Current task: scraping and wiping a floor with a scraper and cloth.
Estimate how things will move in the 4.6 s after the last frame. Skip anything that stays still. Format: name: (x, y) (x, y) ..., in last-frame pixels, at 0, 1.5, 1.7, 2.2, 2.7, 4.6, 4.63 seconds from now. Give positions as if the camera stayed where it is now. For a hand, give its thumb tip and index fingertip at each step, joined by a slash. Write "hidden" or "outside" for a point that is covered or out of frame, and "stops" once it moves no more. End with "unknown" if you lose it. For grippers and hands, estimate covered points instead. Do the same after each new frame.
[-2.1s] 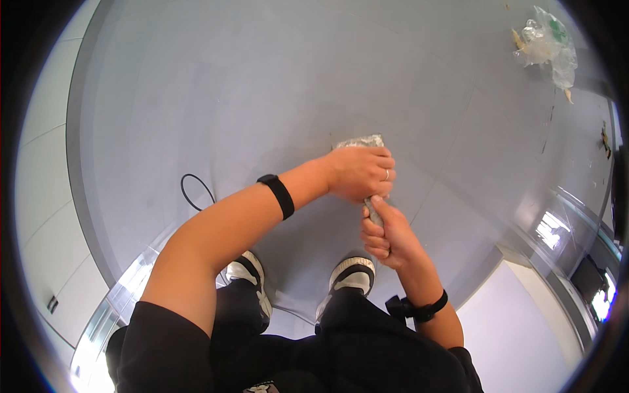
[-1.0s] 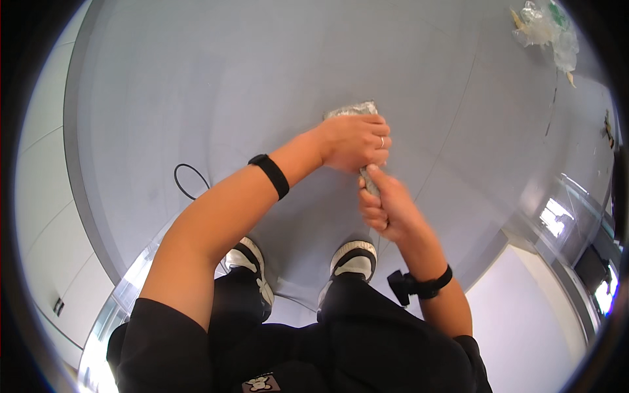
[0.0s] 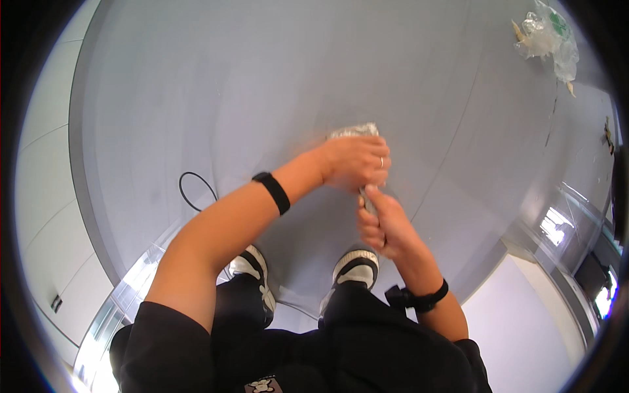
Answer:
metal scraper: (363, 177) (381, 133) (396, 134) (451, 138) (333, 124) outside outside
left hand: (377, 178)/(370, 172) (167, 126)/(145, 125) (264, 106)/(238, 76) (257, 72)/(266, 40) (164, 145)/(153, 125) (109, 125)/(107, 117) (110, 126)/(107, 118)
right hand: (372, 180)/(365, 199) (391, 153)/(380, 170) (406, 154)/(392, 168) (447, 154)/(436, 155) (348, 151)/(367, 142) outside outside

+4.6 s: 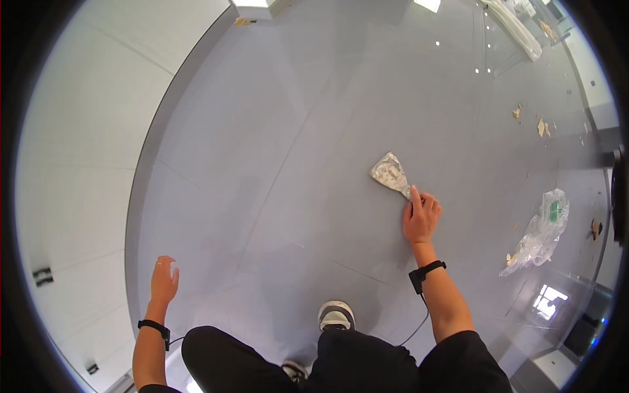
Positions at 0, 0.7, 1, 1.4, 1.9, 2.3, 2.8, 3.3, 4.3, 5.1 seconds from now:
metal scraper: (396, 180) (401, 186) (408, 150) (409, 107) (392, 85) (302, 63) (283, 58) (287, 54) (161, 158) (169, 140)
left hand: (181, 274)/(178, 266) (244, 219)/(237, 194) (257, 180)/(245, 153) (270, 153)/(244, 126) (268, 155)/(246, 131) (248, 153)/(239, 133) (225, 191)/(201, 191) unknown
right hand: (413, 208)/(416, 191) (412, 211)/(418, 200) (427, 172)/(429, 155) (426, 120)/(420, 114) (416, 93)/(405, 85) (328, 62)/(314, 59) (303, 55)/(291, 56) (296, 44)/(292, 45) (168, 140)/(162, 147) (174, 124)/(169, 131)

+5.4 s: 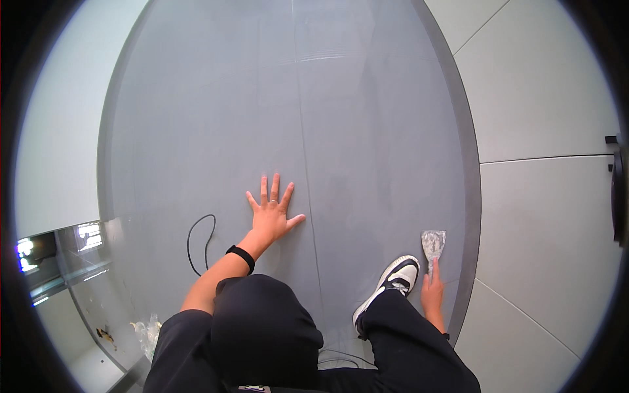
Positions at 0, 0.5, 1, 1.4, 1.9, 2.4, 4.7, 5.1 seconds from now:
metal scraper: (433, 251) (430, 259) (428, 254) (438, 229) (418, 81) (421, 105) hidden hidden
left hand: (302, 218)/(290, 185) (299, 210)/(288, 177) (293, 213)/(284, 181) (278, 218)/(281, 191) (243, 214)/(223, 198) (218, 245)/(198, 235) unknown
right hand: (426, 276)/(435, 258) (420, 292)/(433, 271) (419, 286)/(432, 266) (431, 258)/(441, 240) (421, 114)/(420, 98) (424, 133)/(432, 123) unknown

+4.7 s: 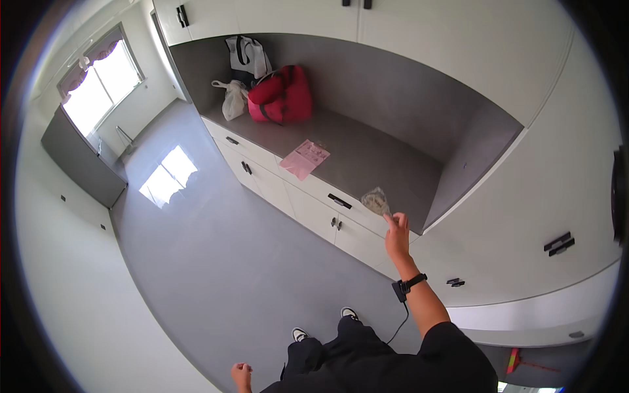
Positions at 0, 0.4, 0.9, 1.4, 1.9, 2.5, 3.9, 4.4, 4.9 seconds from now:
metal scraper: (379, 205) (403, 187) (409, 231) stops
left hand: (244, 364)/(246, 365) (251, 369)/(252, 369) (258, 383)/(261, 385) outside outside outside unknown
right hand: (391, 228)/(386, 216) (397, 207)/(394, 196) (395, 363)/(396, 361) outside outside unknown

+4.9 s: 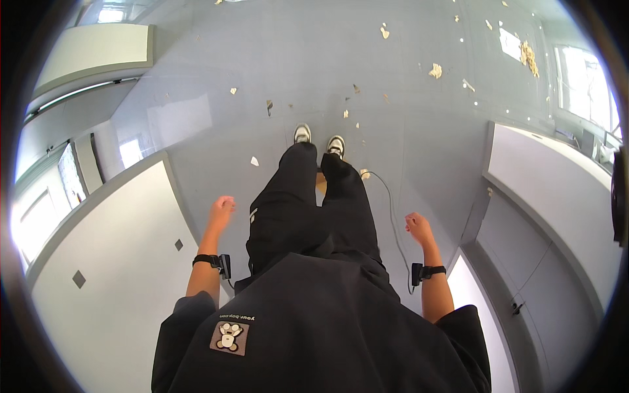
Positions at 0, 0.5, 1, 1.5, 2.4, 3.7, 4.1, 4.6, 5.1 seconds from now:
dark gray cloth: hidden (376, 255) (376, 255) (376, 255) (385, 258) (371, 4) outside hidden hidden
left hand: (231, 199)/(233, 199) (240, 235)/(242, 233) (246, 256)/(247, 253) (314, 238)/(315, 237) (338, 256)/(338, 253) (180, 46)/(186, 51) (135, 31)/(141, 32) unknown
right hand: (407, 217)/(407, 219) (386, 240)/(383, 240) (389, 283)/(387, 283) (398, 260)/(396, 261) (382, 269)/(386, 267) outside unknown

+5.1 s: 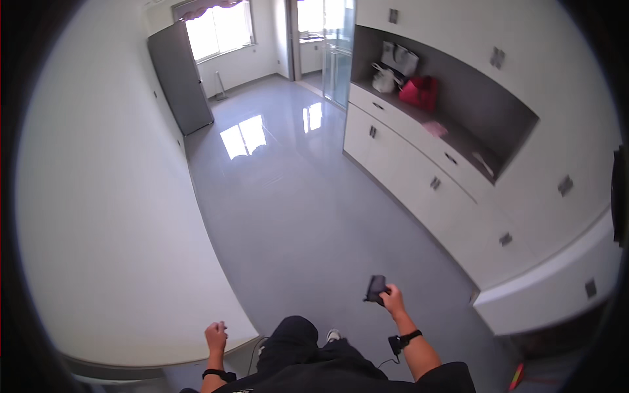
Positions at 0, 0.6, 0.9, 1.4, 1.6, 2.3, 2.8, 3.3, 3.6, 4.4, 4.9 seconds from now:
dark gray cloth: (376, 290) (382, 236) (363, 224) (317, 120) (326, 137) (319, 103) (318, 76) (329, 76) (329, 68) (311, 55) (311, 55)
left hand: (224, 321)/(227, 329) (237, 199)/(238, 203) (236, 165)/(236, 169) (225, 157)/(226, 158) (231, 131)/(231, 133) (249, 92)/(249, 93) (264, 76)/(264, 78) (287, 54)/(287, 55) (299, 46)/(299, 47) (306, 40)/(306, 40) (309, 41)/(308, 42)
right hand: (383, 294)/(386, 289) (372, 220)/(374, 219) (353, 195)/(354, 197) (313, 102)/(315, 102) (320, 112)/(322, 113) (312, 80)/(314, 80) (312, 52)/(313, 53) (323, 53)/(324, 53) (323, 45)/(324, 45) (315, 34)/(314, 34) (315, 35)/(314, 35)

